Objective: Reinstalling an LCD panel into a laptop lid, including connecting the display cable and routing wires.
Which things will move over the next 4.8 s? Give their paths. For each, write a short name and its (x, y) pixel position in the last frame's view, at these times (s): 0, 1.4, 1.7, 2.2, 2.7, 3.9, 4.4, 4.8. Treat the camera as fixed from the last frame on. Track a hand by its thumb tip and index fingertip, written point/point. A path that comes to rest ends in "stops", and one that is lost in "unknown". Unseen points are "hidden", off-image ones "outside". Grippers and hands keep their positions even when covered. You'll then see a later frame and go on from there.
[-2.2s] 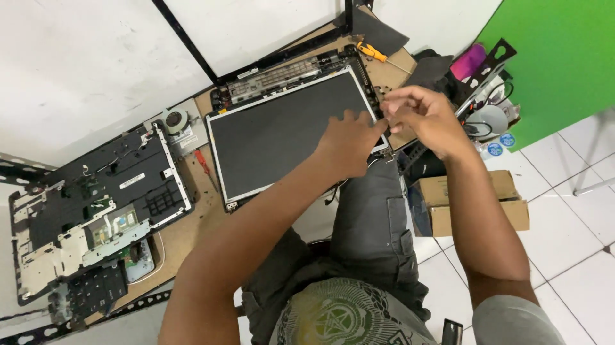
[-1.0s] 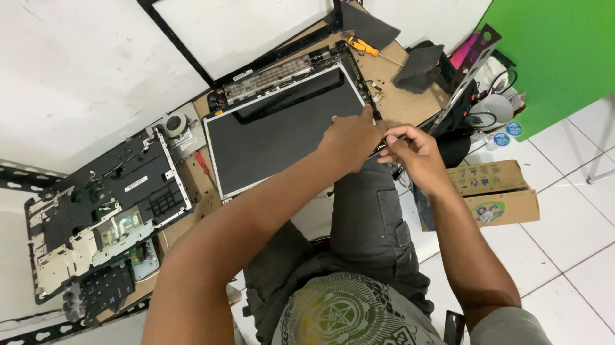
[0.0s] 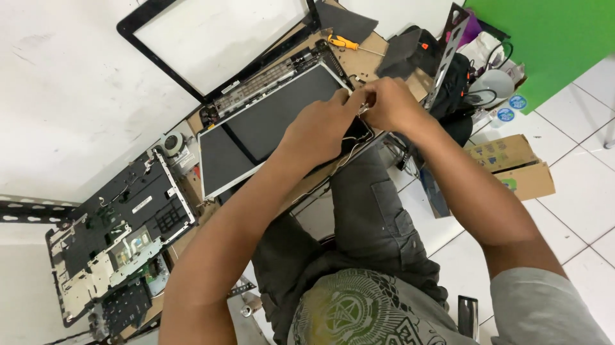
silver-framed LCD panel: (281, 130) (262, 124) (260, 124) (260, 123) (257, 120) (267, 132) (273, 135) (274, 136)
left hand: (332, 126)/(363, 91) (318, 105)/(329, 90) (317, 103)/(328, 93) (317, 102)/(328, 91) (317, 101)/(324, 93) (327, 115)/(337, 111) (339, 137)/(356, 117) (337, 135)/(352, 118)
right hand: (362, 111)/(361, 110) (350, 101)/(360, 105) (358, 98)/(357, 105) (342, 85)/(347, 88) (339, 84)/(346, 83) (356, 112)/(351, 103) (366, 127)/(360, 106) (376, 134)/(369, 125)

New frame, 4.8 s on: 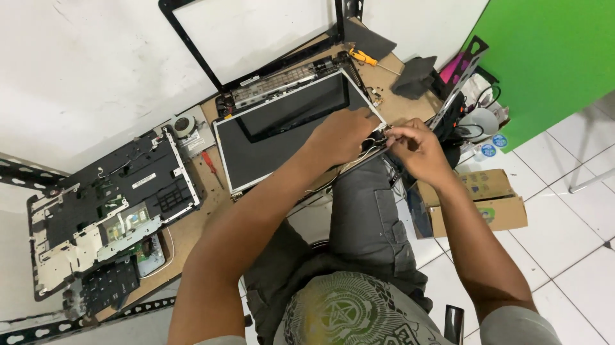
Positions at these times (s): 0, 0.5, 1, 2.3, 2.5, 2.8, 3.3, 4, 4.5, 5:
thin white and black antenna wires: (363, 156) (362, 159) (362, 160) (358, 174) (362, 176) (370, 175) (373, 174) (372, 175) (367, 162) (367, 160)
left hand: (357, 139)/(373, 125) (356, 142)/(366, 132) (353, 139)/(357, 139) (353, 141)/(358, 139) (351, 141)/(358, 139) (351, 140)/(359, 139) (350, 138)/(357, 139) (354, 148)/(353, 149) (364, 147)/(359, 153) (376, 142)/(392, 136)
right hand: (394, 143)/(388, 133) (387, 152)/(380, 140) (382, 158)/(380, 151) (371, 162)/(366, 163) (378, 163)/(372, 163) (394, 158)/(383, 158) (392, 156)/(394, 157) (389, 162)/(394, 162) (396, 155)/(399, 152) (382, 149)/(388, 149)

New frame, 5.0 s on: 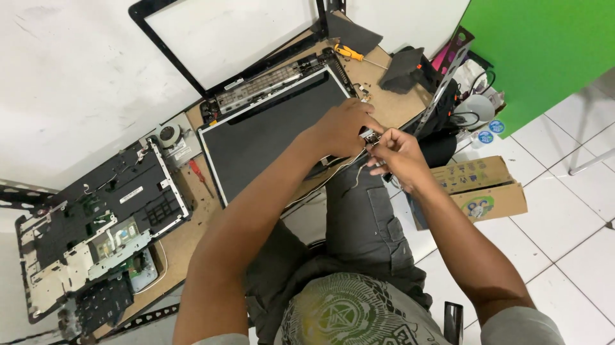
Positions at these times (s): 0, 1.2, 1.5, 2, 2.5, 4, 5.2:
silver-framed LCD panel: (282, 135) (283, 135) (284, 132) (290, 132) (296, 132) (281, 139) (279, 140)
left hand: (364, 141)/(379, 134) (382, 145)/(381, 137) (384, 135)/(390, 128) (381, 133)/(392, 127) (380, 130)/(390, 126) (365, 134)/(370, 128) (205, 177)/(198, 158)
right hand: (370, 148)/(376, 148) (374, 153)/(381, 145) (375, 152)/(381, 143) (379, 153)/(383, 141) (377, 143)/(378, 138) (377, 145)/(380, 137) (381, 137)/(377, 130)

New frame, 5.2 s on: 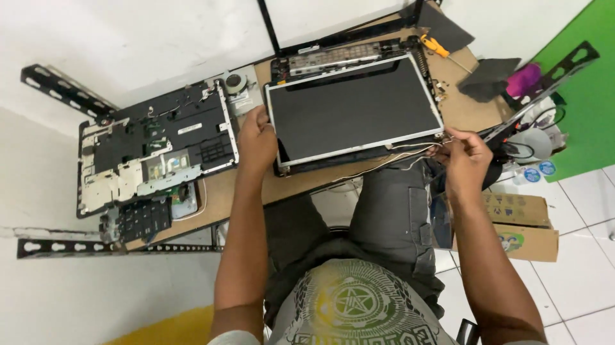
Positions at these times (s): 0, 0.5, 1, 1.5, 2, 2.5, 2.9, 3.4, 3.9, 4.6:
silver-framed LCD panel: (352, 110) (350, 110) (354, 107) (356, 107) (357, 94) (374, 108) (381, 108) (356, 107) (341, 101) (340, 103)
black laptop lid: (353, 115) (354, 114) (355, 112) (356, 111) (356, 99) (371, 112) (377, 111) (352, 109) (338, 103) (337, 105)
thin white and black antenna wires: (404, 156) (405, 157) (409, 155) (408, 158) (410, 164) (374, 170) (346, 156) (309, 157) (290, 150) (296, 143)
left hand: (266, 128)/(263, 107) (279, 128)/(277, 115) (305, 128)/(282, 108) (300, 128)/(272, 108) (289, 120)/(255, 92) (312, 93)/(307, 64) (354, 67)/(342, 43) (341, 70)/(334, 43) (312, 179)/(291, 172) (324, 181)/(315, 173)
right hand: (450, 138)/(448, 129) (451, 139)/(447, 133) (454, 132)/(450, 122) (448, 133)/(444, 122) (461, 154)/(453, 130) (431, 186)/(439, 167) (385, 196)/(401, 180) (339, 193)/(342, 192) (358, 187)/(355, 178) (372, 169)/(367, 167)

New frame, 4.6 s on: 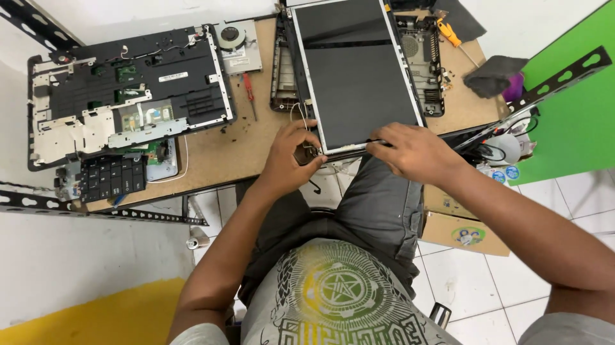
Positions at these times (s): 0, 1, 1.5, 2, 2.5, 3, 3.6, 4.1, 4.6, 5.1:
silver-framed LCD panel: (356, 74) (345, 66) (344, 69) (343, 69) (341, 69) (339, 68) (338, 67) stops
black laptop lid: (353, 76) (343, 69) (343, 72) (343, 72) (340, 72) (339, 70) (338, 70) (334, 70) stops
thin white and black antenna wires: (301, 113) (287, 110) (293, 104) (294, 103) (295, 101) (295, 100) (291, 99) (286, 102) stops
left hand: (325, 157)/(317, 147) (324, 153)/(314, 127) (328, 149)/(318, 148) (326, 152)/(322, 151) (322, 153)/(318, 154) (320, 156)/(315, 156) (318, 155)/(319, 144) (309, 155)/(303, 135) (312, 157)/(309, 143) (307, 154)/(312, 143)
right hand: (376, 150)/(371, 148) (376, 154)/(371, 143) (378, 144)/(376, 138) (395, 123)/(393, 121) (382, 143)/(374, 141) (364, 155)/(357, 147) (354, 157)/(349, 147) (337, 160)/(336, 153) (329, 161)/(325, 156) (337, 162)/(326, 159)

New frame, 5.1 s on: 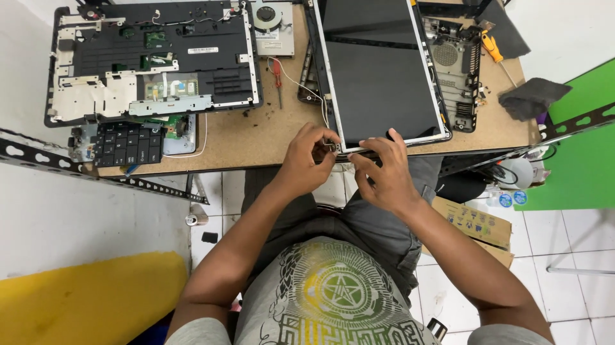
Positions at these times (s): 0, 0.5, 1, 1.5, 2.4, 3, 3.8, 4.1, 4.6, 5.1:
left hand: (333, 152)/(339, 141) (336, 153)/(339, 141) (338, 152)/(339, 141) (336, 156)/(337, 144) (331, 158)/(338, 130) (323, 171)/(328, 164) (335, 153)/(332, 158) (331, 157)/(334, 162) (335, 154)/(336, 162) (330, 154)/(331, 149)
right hand: (360, 164)/(350, 159) (357, 165)/(347, 155) (357, 164)/(349, 154) (343, 160)/(346, 153) (345, 157)/(347, 154) (344, 154)/(348, 154) (348, 151)/(346, 156) stops

